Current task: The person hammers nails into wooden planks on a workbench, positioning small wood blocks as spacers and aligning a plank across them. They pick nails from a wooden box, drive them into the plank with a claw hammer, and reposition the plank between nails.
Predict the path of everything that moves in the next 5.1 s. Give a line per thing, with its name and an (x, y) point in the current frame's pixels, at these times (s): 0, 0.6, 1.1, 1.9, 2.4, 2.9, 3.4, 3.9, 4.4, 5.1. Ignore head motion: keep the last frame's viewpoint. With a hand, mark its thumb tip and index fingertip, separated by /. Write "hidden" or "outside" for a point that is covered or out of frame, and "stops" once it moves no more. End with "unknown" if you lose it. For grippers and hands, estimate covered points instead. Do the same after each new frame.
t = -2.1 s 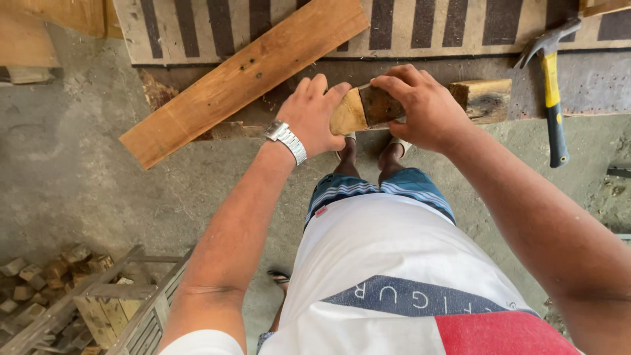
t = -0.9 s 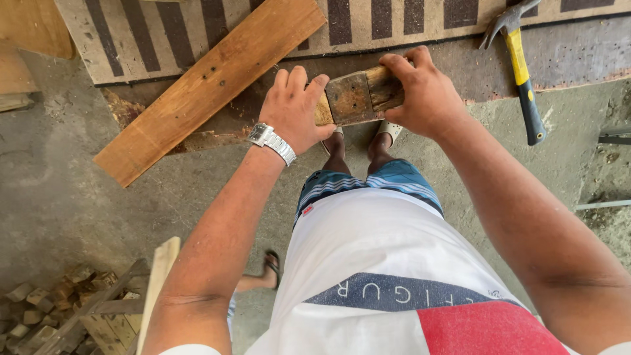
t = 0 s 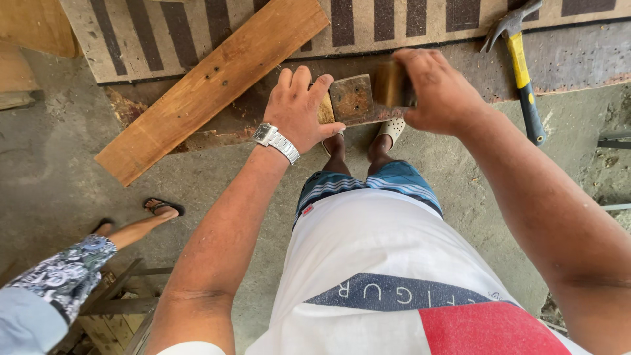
pale yellow wood block: (325, 106) (324, 105) (322, 106) (307, 107) (300, 106) (264, 113) (270, 114) (274, 117) (276, 115) (282, 110)
weathered wood block with black stain: (392, 85) (384, 95) (381, 97) (380, 97) (389, 62) (294, 107) (301, 109) (301, 109) (305, 108) (313, 101)
left hand: (338, 132)/(327, 79) (339, 133)/(326, 78) (336, 138)/(324, 78) (298, 87)/(288, 60) (301, 136)/(281, 87) (271, 135)/(247, 95) (278, 138)/(258, 92) (281, 143)/(261, 97) (286, 146)/(261, 86) (295, 136)/(281, 81)
right hand: (406, 114)/(397, 46) (392, 119)/(376, 64) (388, 122)/(374, 65) (386, 128)/(372, 65) (390, 96)/(410, 34) (323, 131)/(300, 71) (324, 132)/(299, 80) (324, 130)/(298, 75) (331, 136)/(303, 69) (360, 123)/(342, 63)

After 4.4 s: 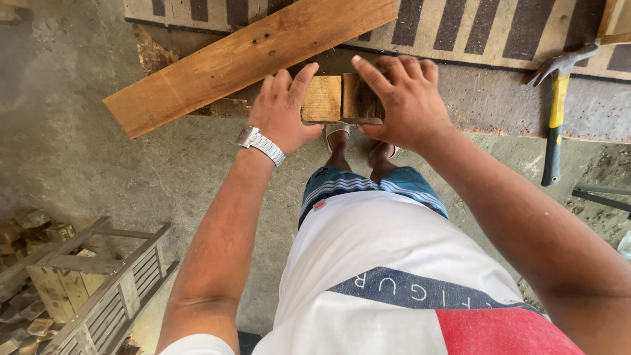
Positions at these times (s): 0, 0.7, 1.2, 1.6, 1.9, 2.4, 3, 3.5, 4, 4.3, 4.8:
pale yellow wood block: (321, 99) (330, 95) (330, 94) (331, 94) (330, 93) (333, 94) (343, 96) (343, 98) (325, 87) (327, 97) (334, 100)
weathered wood block with black stain: (361, 99) (373, 93) stops
left hand: (319, 132)/(313, 64) (332, 125)/(336, 64) (337, 123)/(343, 64) (340, 121)/(340, 68) (340, 123)/(338, 68) (338, 121)/(340, 65) (344, 122)/(351, 67) (343, 124)/(352, 68) (317, 121)/(317, 61) (318, 104)/(322, 56) (334, 96)/(334, 73)
right hand: (369, 133)/(363, 58) (400, 127)/(400, 61) (410, 121)/(409, 66) (409, 122)/(408, 60) (410, 119)/(404, 59) (407, 121)/(404, 56) (389, 125)/(388, 67) stops

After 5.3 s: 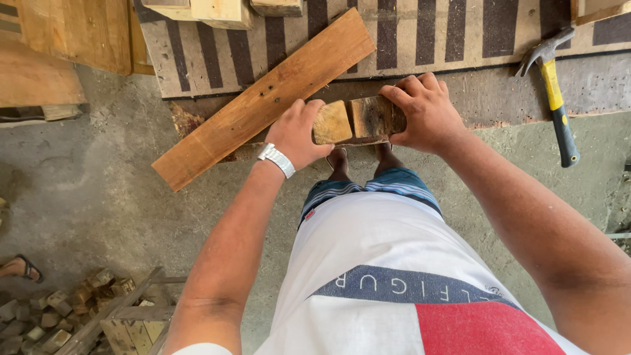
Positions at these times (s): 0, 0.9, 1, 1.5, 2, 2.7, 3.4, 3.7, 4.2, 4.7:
pale yellow wood block: (331, 122) (337, 123) (336, 124) (325, 126) (324, 134) (334, 123) (343, 124) stops
left hand: (332, 148)/(321, 100) (338, 119)/(330, 102) (338, 119)/(329, 103) (334, 156)/(303, 110) (342, 125)/(297, 130) (340, 150)/(326, 103) (347, 150)/(339, 101) (351, 148)/(347, 101) (354, 151)/(347, 104) (355, 152)/(348, 103)

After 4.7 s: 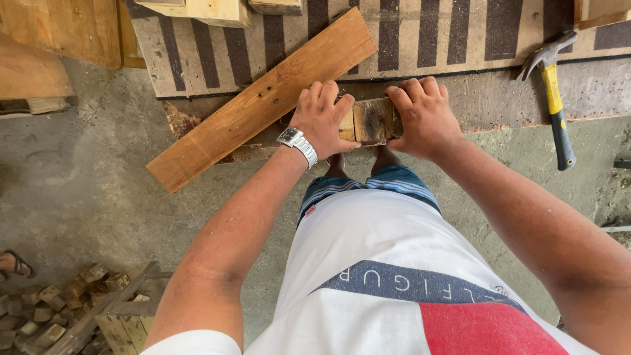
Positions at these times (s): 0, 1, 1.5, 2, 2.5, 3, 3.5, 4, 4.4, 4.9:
pale yellow wood block: (346, 124) (338, 115) (325, 123) (321, 121) (319, 121) (301, 135) (279, 117) stops
dark brown square wood block: (395, 120) (463, 115) (479, 113) (479, 113) (479, 113) (479, 113) (499, 121) (514, 122) (506, 120) (513, 116)
weathered wood block with black stain: (373, 120) (382, 105) (382, 105) (398, 115) (405, 117) (405, 117) hidden hidden hidden hidden
long reddish wooden plank: (264, 99) (264, 99) (264, 99) (263, 99) (258, 96) (270, 112) (354, 125) (380, 124) (398, 127) (405, 129)
left hand: (354, 149)/(348, 101) (348, 143)/(318, 108) (311, 146)/(320, 93) (276, 132)/(247, 87) (259, 133)/(223, 93) (262, 158)/(228, 113) (344, 158)/(333, 104) (358, 159)/(349, 106) (433, 152)/(435, 75) (465, 137)/(474, 75)
right hand: (391, 144)/(390, 89) (470, 145)/(473, 91) (401, 131)/(379, 79) (414, 142)/(393, 94) (316, 152)/(332, 93) (327, 160)/(313, 123) (473, 142)/(513, 83) (491, 139)/(516, 83) (492, 137)/(518, 80) (505, 138)/(527, 74)

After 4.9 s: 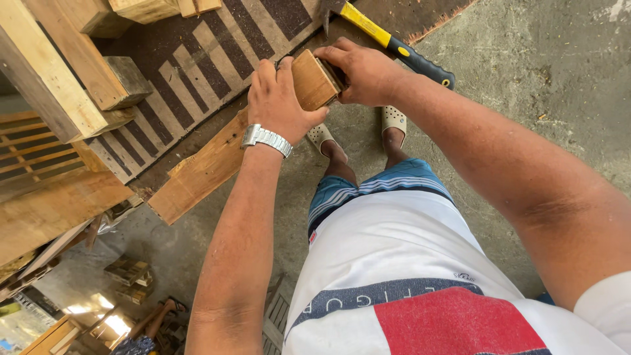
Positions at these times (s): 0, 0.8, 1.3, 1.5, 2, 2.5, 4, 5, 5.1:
yellow and black claw hammer: (383, 37) (383, 37) (383, 37) (383, 37) (383, 37) (383, 37) (444, 88) (407, 91) (402, 96)
left hand: (325, 110)/(285, 58) (324, 113)/(286, 63) (325, 113)/(286, 62) (324, 112)/(286, 61) (326, 113)/(287, 57) (251, 104)/(250, 83) (319, 66)/(315, 64) (333, 71)/(328, 68) (334, 71)/(327, 68)

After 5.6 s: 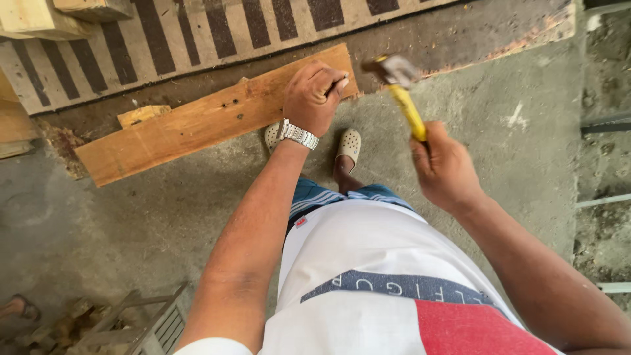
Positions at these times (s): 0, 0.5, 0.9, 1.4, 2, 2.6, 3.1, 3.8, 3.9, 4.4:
yellow and black claw hammer: (414, 122) (420, 139) (396, 150) (389, 142) (410, 130) (469, 125) (442, 117) (397, 128) (407, 121) (554, 95)
left hand: (344, 83)/(342, 78) (331, 109)/(314, 45) (322, 113)/(309, 55) (327, 115)/(315, 54) (344, 107)/(324, 51) (347, 104)/(325, 46) stops
right hand: (412, 141)/(417, 138) (418, 156)/(421, 157) (394, 163)/(391, 168) (388, 158)/(386, 162) (407, 157)/(411, 152) (431, 157)/(432, 152) (424, 144)/(432, 150) (399, 139)/(405, 145) (401, 142)/(410, 145) (471, 126)/(462, 120)

